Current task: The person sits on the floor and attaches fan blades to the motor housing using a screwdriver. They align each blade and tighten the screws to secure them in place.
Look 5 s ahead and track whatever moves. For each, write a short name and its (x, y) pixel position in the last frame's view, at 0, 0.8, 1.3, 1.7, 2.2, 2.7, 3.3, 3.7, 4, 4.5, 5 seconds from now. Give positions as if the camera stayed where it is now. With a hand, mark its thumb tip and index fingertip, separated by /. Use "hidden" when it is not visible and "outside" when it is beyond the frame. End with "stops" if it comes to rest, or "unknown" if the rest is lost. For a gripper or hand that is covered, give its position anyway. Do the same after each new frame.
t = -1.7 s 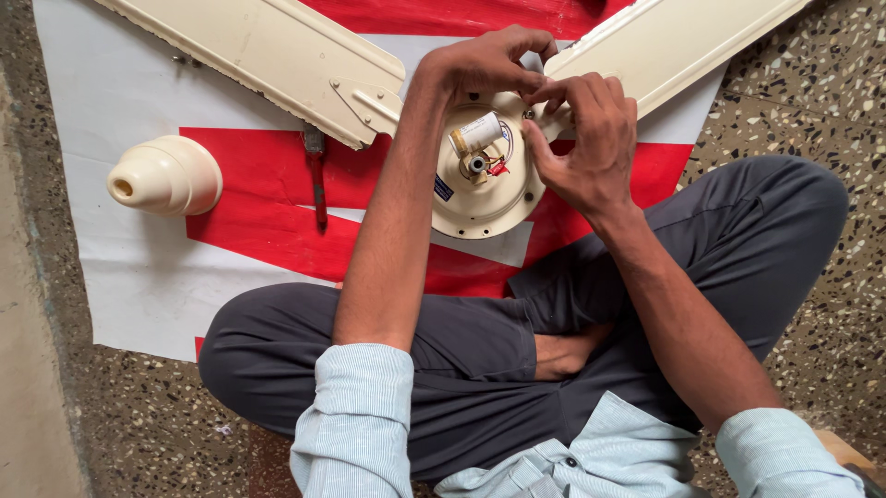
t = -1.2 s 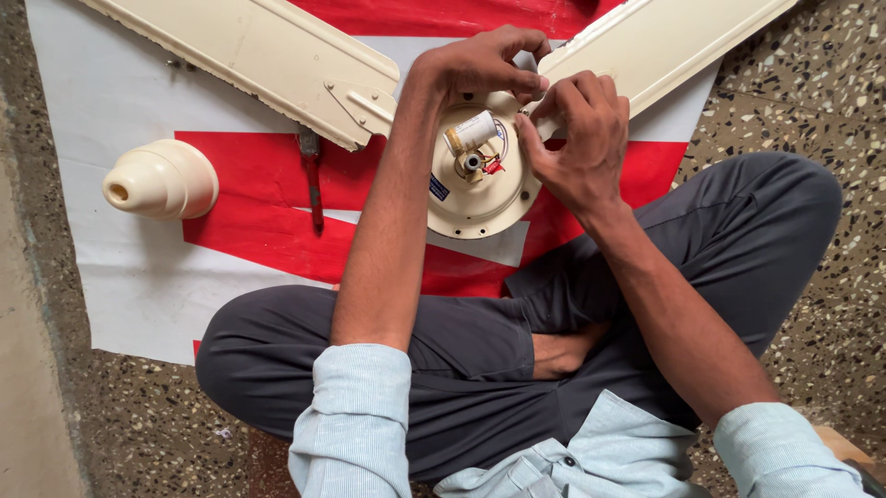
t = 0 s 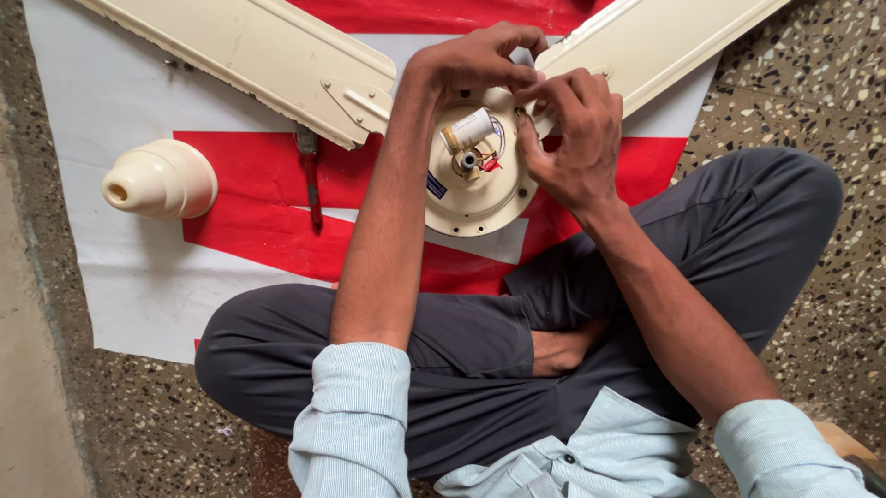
cream ceiling fan motor with two blades: (472, 160) (469, 160) (471, 160) (470, 157) (469, 157) (469, 158) (469, 153) (469, 153) (476, 152) (464, 144) (457, 145)
left hand: (538, 86)/(540, 70) (537, 83)/(537, 69) (536, 83)/(539, 69) (535, 81)/(541, 68) (536, 78)/(543, 66) (537, 78)/(544, 66) (524, 52)/(532, 38) (395, 25)/(401, 0) (338, 157)/(314, 156) (354, 131)/(339, 120) (353, 129)/(338, 121)
right hand: (516, 119)/(528, 105) (514, 114)/(530, 107) (516, 114)/(531, 107) (514, 113)/(530, 104) (516, 115)/(528, 102) (515, 117)/(525, 102) (552, 77)/(562, 78) (626, 75)/(688, 45) (612, 74)/(625, 59) (582, 82)/(568, 74) (592, 70)/(585, 61)

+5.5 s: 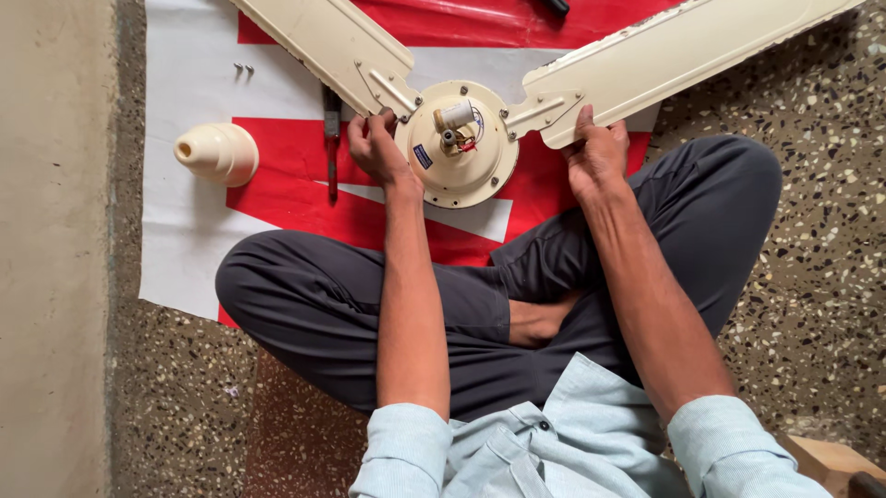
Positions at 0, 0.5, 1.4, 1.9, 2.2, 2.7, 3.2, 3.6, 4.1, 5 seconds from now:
black-handled screwdriver: (555, 4) hidden hidden hidden hidden hidden hidden hidden hidden (575, 152)
left hand: (377, 117)/(372, 105) (377, 116)/(384, 108) (385, 111)/(379, 105) (404, 142)/(384, 129) (453, 145)/(401, 132) (469, 142)/(408, 127) (464, 155)/(401, 144) (521, 202)/(521, 188) (518, 185)/(522, 165) (522, 179)/(516, 170)
right hand: (585, 106)/(593, 97) (584, 100)/(593, 95) (583, 106)/(592, 106) (586, 104)/(594, 104) (586, 103)/(593, 101) (582, 99)/(593, 98) (576, 140)/(617, 122) (567, 65)/(584, 42) unknown

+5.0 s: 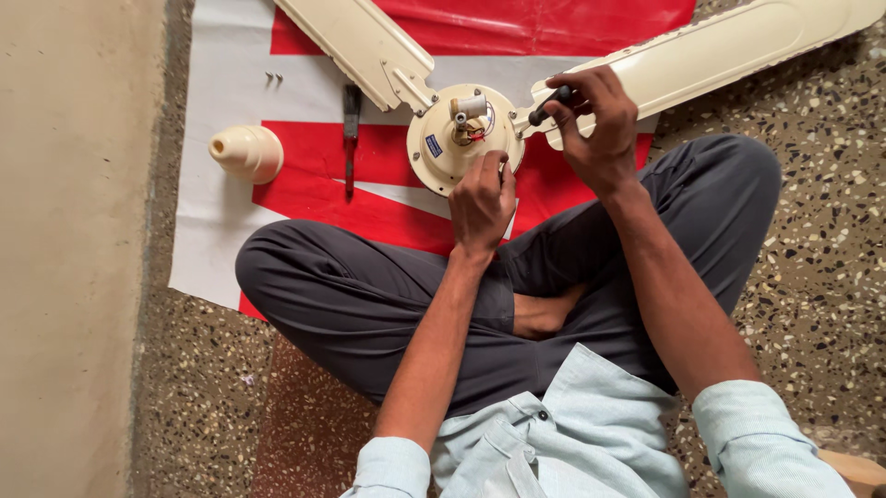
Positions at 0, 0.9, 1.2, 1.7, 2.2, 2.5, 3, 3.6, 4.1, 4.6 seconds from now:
black-handled screwdriver: (540, 115) (537, 113) (534, 108) (520, 111) (522, 123) (519, 119) (516, 110) (520, 106) stops
left hand: (507, 166)/(502, 157) (529, 135)/(517, 129) (530, 130)/(518, 132) (521, 132)/(514, 137) (522, 141)/(511, 139) (517, 134)/(515, 133) (526, 119)/(522, 111) stops
right hand: (544, 102)/(552, 85) (550, 108)/(545, 95) (542, 106)/(545, 89) (522, 98)/(529, 92) (527, 127)/(525, 99) (527, 128)/(518, 104) (527, 107)/(540, 94) (517, 116)/(550, 88) (536, 111)/(571, 95) (528, 112)/(547, 89)

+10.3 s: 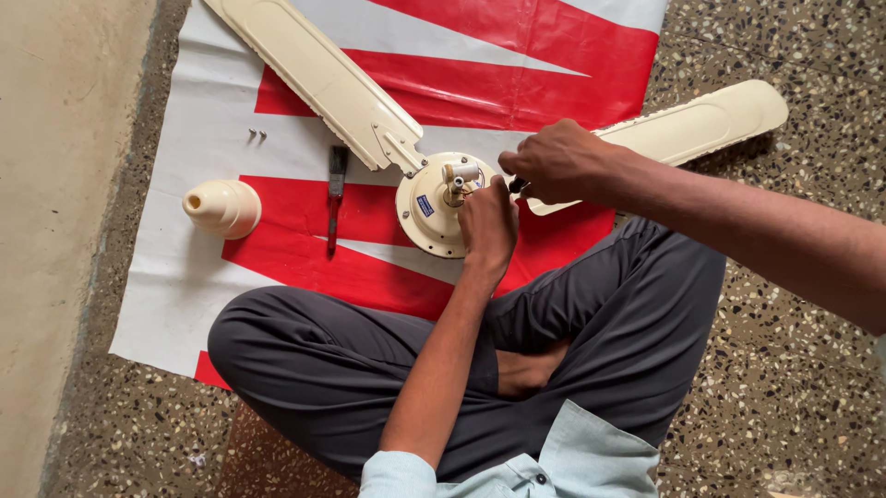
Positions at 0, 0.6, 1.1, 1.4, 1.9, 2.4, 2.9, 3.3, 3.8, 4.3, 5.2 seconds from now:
left hand: (506, 196)/(501, 195) (467, 204)/(450, 155) (457, 209)/(432, 176) (448, 202)/(428, 190) (478, 220)/(469, 215) (493, 211)/(504, 178) (497, 203)/(504, 171) (499, 197)/(500, 189) (505, 202)/(500, 180) (499, 201)/(502, 185) (507, 199)/(504, 187)
right hand: (521, 184)/(527, 166) (518, 182)/(522, 173) (522, 183)/(525, 173) (523, 184)/(522, 173) (521, 185)/(523, 174) (525, 188)/(523, 173) (523, 188)/(526, 174) (524, 184)/(522, 176) (524, 183)/(515, 176) (519, 189)/(506, 183) (520, 197)/(519, 185)

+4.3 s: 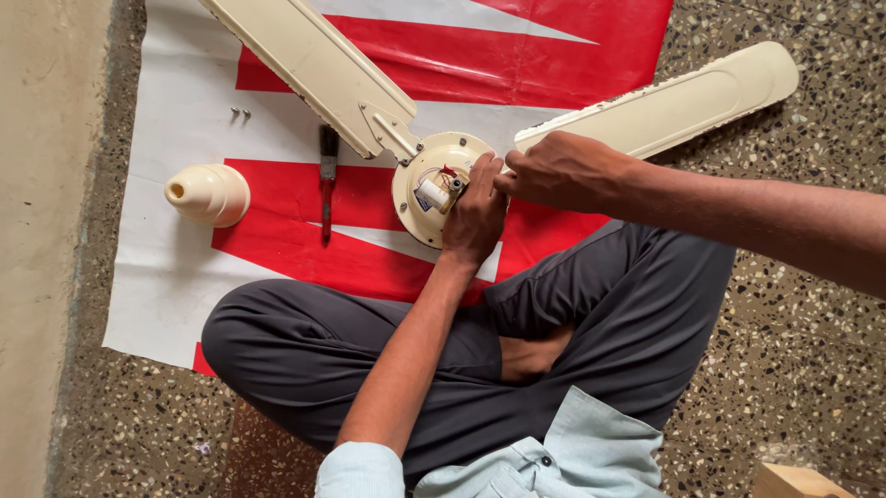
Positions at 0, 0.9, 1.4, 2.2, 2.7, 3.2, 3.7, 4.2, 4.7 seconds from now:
right hand: (524, 177)/(510, 170) (524, 184)/(523, 171) (519, 184)/(520, 169) (522, 184)/(523, 168) (519, 194)/(523, 184) (521, 189)/(517, 188) (522, 193)/(512, 184) (521, 194)/(517, 179) (524, 196)/(512, 175)

